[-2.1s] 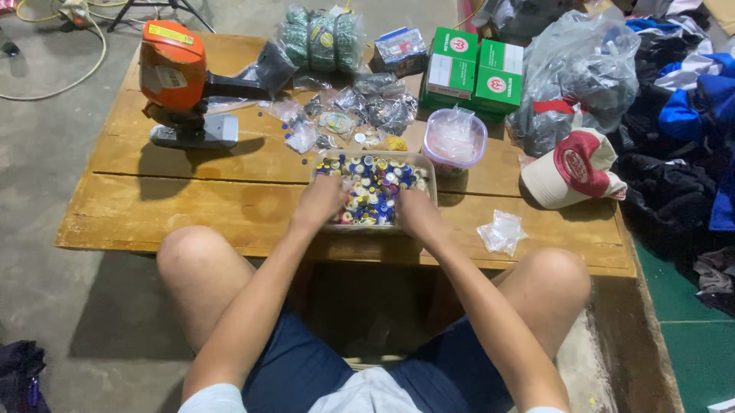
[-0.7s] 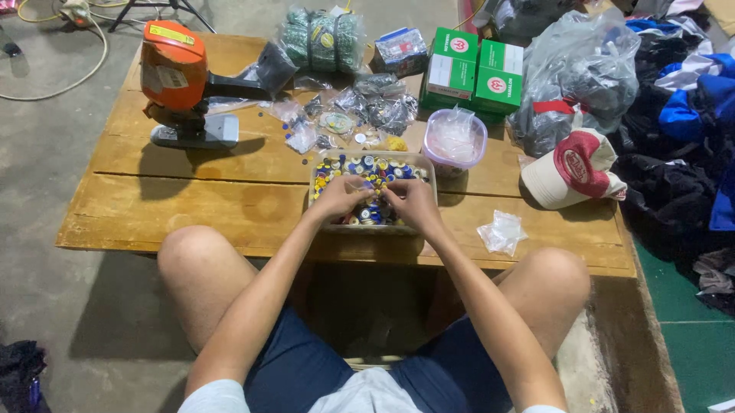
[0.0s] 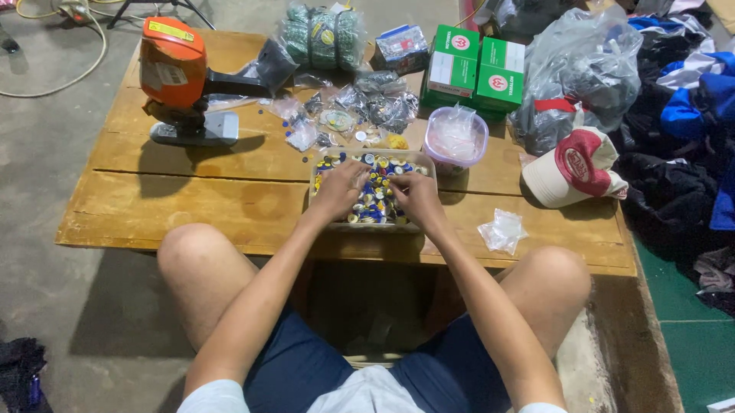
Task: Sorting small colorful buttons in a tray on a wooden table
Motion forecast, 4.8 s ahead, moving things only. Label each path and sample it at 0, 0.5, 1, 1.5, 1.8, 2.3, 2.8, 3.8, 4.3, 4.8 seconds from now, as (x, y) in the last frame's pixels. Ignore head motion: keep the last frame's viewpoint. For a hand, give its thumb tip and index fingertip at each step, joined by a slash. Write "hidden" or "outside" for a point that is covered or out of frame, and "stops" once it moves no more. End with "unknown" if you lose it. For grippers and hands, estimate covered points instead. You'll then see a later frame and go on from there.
small clear plastic bag: (361, 180) (366, 184) (365, 185) (358, 177) (366, 182) (367, 195) (369, 196) (367, 188) (370, 188) (348, 184)
left hand: (369, 177)/(373, 170) (378, 192)/(378, 182) (378, 186)/(379, 181) (374, 178)/(376, 171) (375, 190)/(372, 185) (384, 209)/(380, 179) (378, 208)/(381, 180) (381, 200)/(384, 185) (390, 203)/(391, 177) (356, 203)/(344, 192)
right hand: (389, 187)/(385, 177) (384, 192)/(381, 184) (378, 191)/(375, 180) (385, 181)/(383, 171) (390, 184)/(382, 171) (387, 193)/(372, 178) (378, 196)/(369, 186) (375, 196)/(372, 192) (374, 195)/(379, 194) (405, 214)/(404, 213)

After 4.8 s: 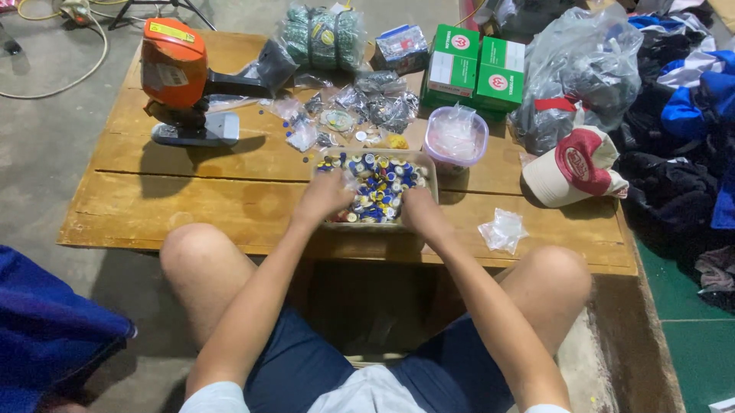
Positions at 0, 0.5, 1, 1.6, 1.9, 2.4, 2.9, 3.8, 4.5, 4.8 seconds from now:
small clear plastic bag: (348, 184) (355, 176) (350, 173) (356, 175) (362, 182) (357, 178) (367, 190) (356, 180) (366, 187) (375, 201)
left hand: (357, 202)/(344, 192) (369, 182)/(363, 173) (360, 183)/(356, 172) (366, 180)/(366, 166) (373, 184)/(373, 174) (353, 184)/(369, 171) (372, 200)/(373, 186) (366, 186)/(367, 176) (373, 193)/(380, 184) (374, 210)/(384, 201)
right hand: (405, 214)/(405, 213) (401, 189)/(386, 177) (394, 186)/(387, 170) (390, 185)/(373, 173) (394, 188)/(378, 178) (404, 182)/(388, 178) (385, 203)/(383, 196) (385, 191)/(391, 187) (383, 187)/(380, 181) (397, 190)/(395, 183)

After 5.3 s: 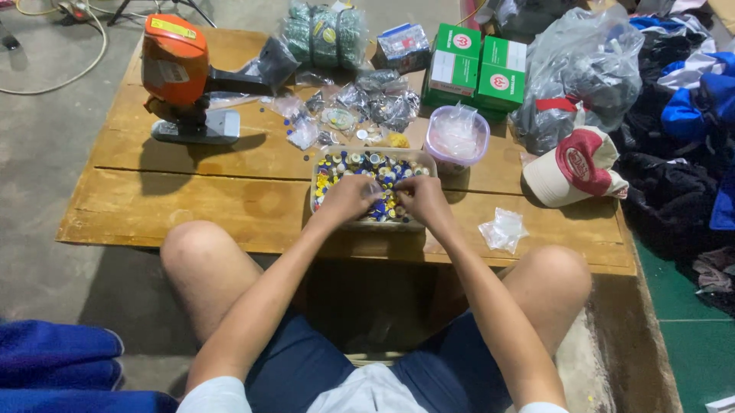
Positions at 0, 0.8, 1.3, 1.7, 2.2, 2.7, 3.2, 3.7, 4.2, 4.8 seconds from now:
small clear plastic bag: (372, 193) (362, 183) (365, 190) (361, 186) (371, 188) (381, 192) (384, 197) (382, 195) (354, 178) (361, 187)
left hand: (376, 202)/(378, 193) (367, 190)/(372, 183) (367, 195)/(369, 187) (371, 189)/(373, 183) (384, 192)/(379, 182) (392, 204)/(392, 195) (392, 209)/(390, 194) (390, 210)/(392, 196) (366, 171)/(366, 179) (371, 197)/(365, 187)
right hand: (396, 197)/(392, 191) (393, 197)/(383, 194) (384, 197)/(383, 193) (382, 191)/(384, 183) (383, 183)/(382, 178) (404, 183)/(396, 171) (397, 196)/(385, 182) (389, 191)/(391, 181) (392, 201)/(390, 194) (387, 194)/(390, 183)

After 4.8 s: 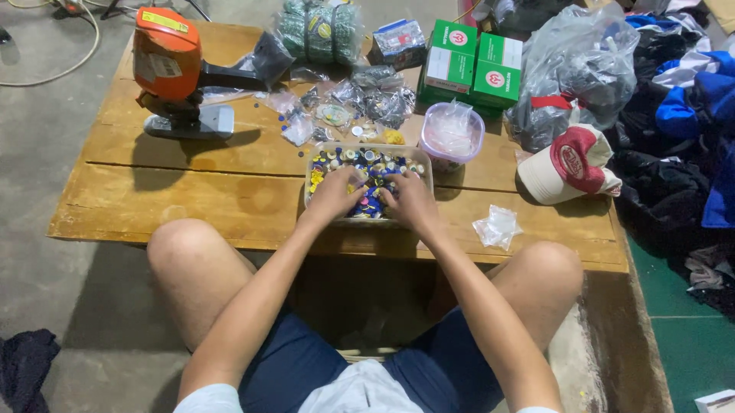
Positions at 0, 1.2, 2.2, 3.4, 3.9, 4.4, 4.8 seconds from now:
left hand: (366, 193)/(359, 183) (365, 185)/(361, 180) (364, 172)/(357, 183) (365, 196)/(370, 186) (360, 186)/(372, 170) (372, 188)/(374, 175) (369, 185)/(372, 180)
right hand: (382, 190)/(385, 179) (499, 161)/(503, 158) (403, 175)/(407, 178) (394, 185)/(393, 179) (386, 186)/(376, 173) (377, 182)/(379, 174) (376, 186)/(375, 177)

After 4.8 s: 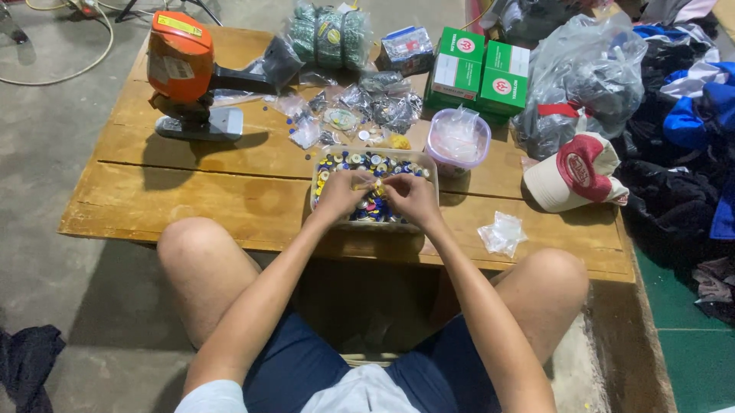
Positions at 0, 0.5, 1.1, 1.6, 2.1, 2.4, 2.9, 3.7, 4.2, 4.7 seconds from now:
left hand: (375, 189)/(377, 183) (370, 183)/(374, 179) (356, 192)/(361, 178) (366, 190)/(376, 178) (379, 187)/(383, 178) (382, 188)/(385, 177) (379, 185)/(382, 174) (376, 183)/(381, 177) (368, 189)/(371, 187) (372, 191)/(372, 184)

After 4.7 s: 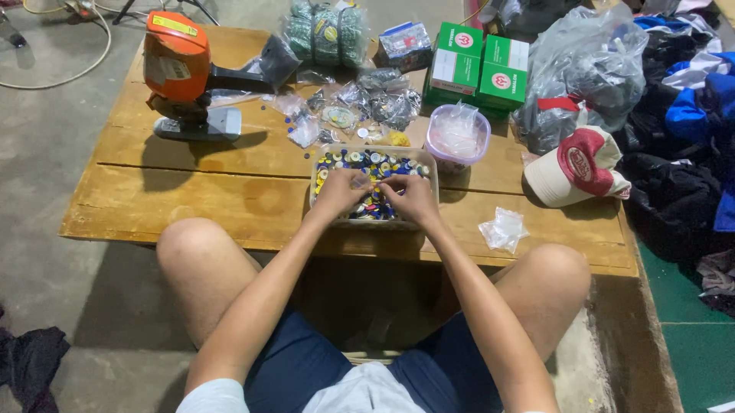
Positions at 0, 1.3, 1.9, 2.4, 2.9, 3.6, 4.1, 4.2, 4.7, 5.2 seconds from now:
right hand: (379, 186)/(378, 180) (396, 189)/(393, 185) (386, 196)/(383, 190) (386, 192)/(384, 189) (389, 185)/(387, 180) (384, 191)/(384, 184) stops

